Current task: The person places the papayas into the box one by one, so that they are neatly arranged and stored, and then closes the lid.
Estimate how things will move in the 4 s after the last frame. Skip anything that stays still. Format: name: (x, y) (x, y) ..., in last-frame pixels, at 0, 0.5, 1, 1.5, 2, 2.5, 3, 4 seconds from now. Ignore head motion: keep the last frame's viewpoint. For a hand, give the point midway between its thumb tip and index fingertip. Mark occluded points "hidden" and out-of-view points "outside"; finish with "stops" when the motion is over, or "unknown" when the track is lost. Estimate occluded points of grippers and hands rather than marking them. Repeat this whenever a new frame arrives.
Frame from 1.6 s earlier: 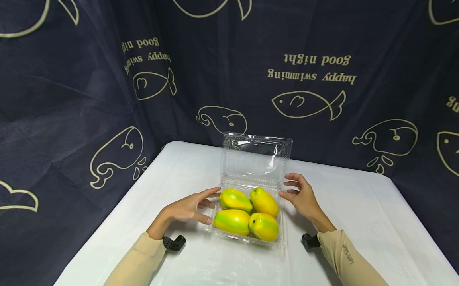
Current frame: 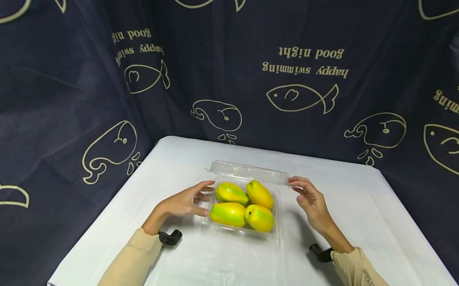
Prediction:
left hand: (213, 198) (211, 199) (207, 192) (207, 192) (207, 204) (205, 210) stops
right hand: (294, 190) (292, 203) (291, 210) (286, 219) (282, 226) (281, 228) stops

